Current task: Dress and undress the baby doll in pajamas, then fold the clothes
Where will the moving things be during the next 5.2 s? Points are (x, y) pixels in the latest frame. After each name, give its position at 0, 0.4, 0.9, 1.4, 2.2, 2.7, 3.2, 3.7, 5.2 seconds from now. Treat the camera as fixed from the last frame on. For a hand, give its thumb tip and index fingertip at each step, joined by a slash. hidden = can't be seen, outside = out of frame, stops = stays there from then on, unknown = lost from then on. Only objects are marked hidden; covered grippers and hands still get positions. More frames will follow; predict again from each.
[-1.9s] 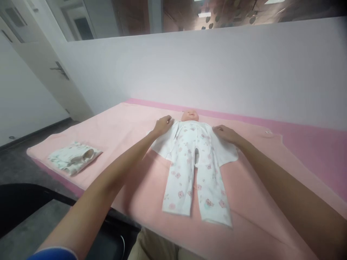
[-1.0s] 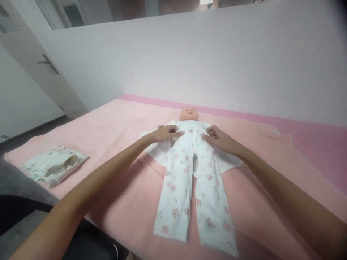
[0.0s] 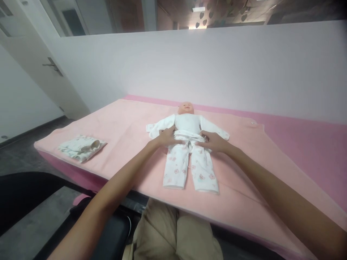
white floral pajama pants: (190, 160) (191, 160) (192, 161) (192, 162) (193, 163) (194, 164) (193, 168) (194, 167) (193, 180)
left hand: (185, 144)/(177, 135) (186, 145)/(179, 139) (187, 151)/(178, 145) (183, 159)/(178, 143) (187, 166)/(180, 147) (183, 176)/(181, 148) (187, 177)/(180, 159) (183, 186)/(179, 161) (179, 176)/(177, 180)
right hand: (195, 145)/(202, 142) (196, 151)/(202, 145) (194, 155)/(202, 150) (198, 165)/(202, 151) (202, 174)/(204, 156) (207, 176)/(203, 151) (203, 178)/(210, 162) (211, 187)/(205, 161) (207, 187)/(206, 190)

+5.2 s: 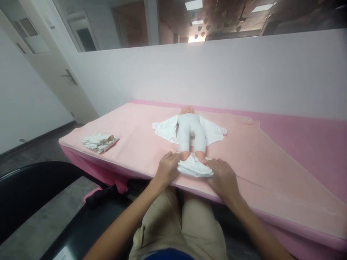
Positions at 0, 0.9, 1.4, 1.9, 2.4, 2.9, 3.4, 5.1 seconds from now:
white floral pajama pants: (194, 168) (205, 179) (206, 105) (197, 113) (201, 124) (206, 128) (211, 130) (227, 113)
left hand: (181, 161)/(180, 164) (195, 173)/(185, 155) (204, 44)/(198, 42) (199, 74)/(183, 68) (211, 78)/(194, 81) (217, 70)/(198, 89) (241, 64)/(217, 79) (266, 14)/(247, 46)
right hand: (205, 168)/(205, 170) (223, 180)/(224, 162) (230, 59)/(241, 55) (221, 86)/(227, 67) (238, 127)/(213, 106) (247, 112)/(224, 113) (245, 99)/(245, 92) unknown

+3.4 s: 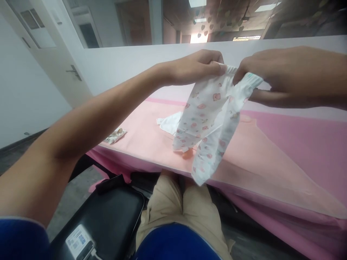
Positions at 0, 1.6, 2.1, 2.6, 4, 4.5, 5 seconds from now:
white floral pajama pants: (213, 119) (224, 106) (242, 103) (223, 103) (221, 97) (227, 140) (225, 164)
left hand: (235, 71)/(218, 80) (250, 40)/(241, 57) (237, 37)/(242, 37) (236, 42)/(240, 52) (195, 160)/(194, 153) (172, 151)/(177, 146) (191, 149)/(192, 150)

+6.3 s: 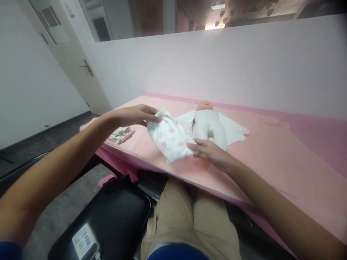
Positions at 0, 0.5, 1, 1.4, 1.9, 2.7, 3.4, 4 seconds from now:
white floral pajama pants: (170, 136) (133, 119) stops
white pajama shirt: (229, 130) (229, 130) (229, 130) (187, 130) (187, 129) (192, 131) (200, 129) (196, 131)
baby doll: (208, 125) (208, 125) (207, 129) (208, 132) (207, 131) (210, 130) (221, 128) (213, 126)
left hand: (162, 123)/(164, 122) (131, 113)/(126, 112) unknown
right hand: (186, 145)/(183, 146) (169, 118)/(170, 120) (201, 118)/(202, 115) (195, 116)/(194, 112) (193, 121)/(192, 114) (198, 117)/(200, 110) (217, 111)/(220, 105) (201, 116)/(204, 108)

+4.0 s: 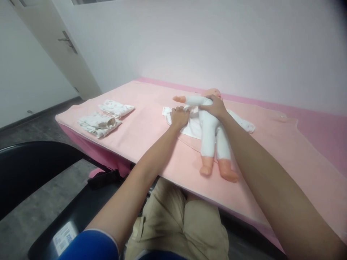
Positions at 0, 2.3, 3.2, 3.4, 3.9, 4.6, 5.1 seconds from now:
white pajama shirt: (193, 125) (185, 122) (227, 129) (227, 129) (226, 130) (225, 130) (224, 126)
baby doll: (213, 121) (207, 120) (207, 122) (205, 122) (204, 122) stops
left hand: (188, 110)/(185, 110) (230, 115)/(230, 112) (217, 109)/(218, 103) (216, 108)/(217, 102) (215, 108)/(216, 101) (213, 106)/(212, 99) (211, 105)/(211, 98)
right hand: (200, 108)/(204, 99) (228, 117)/(225, 117) (232, 121)/(230, 119) (233, 120)/(230, 118) (234, 121)/(232, 121) (231, 122)/(232, 122) (234, 121)/(231, 121)

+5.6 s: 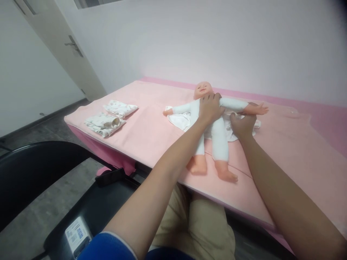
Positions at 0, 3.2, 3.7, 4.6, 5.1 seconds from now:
white pajama shirt: (230, 126) (222, 123) (222, 123) (226, 123) (221, 160)
baby doll: (209, 119) outside outside outside outside
left hand: (221, 107)/(222, 99) outside/(320, 139) (328, 147)/(311, 139) (205, 134)/(204, 129) (181, 157)/(180, 157)

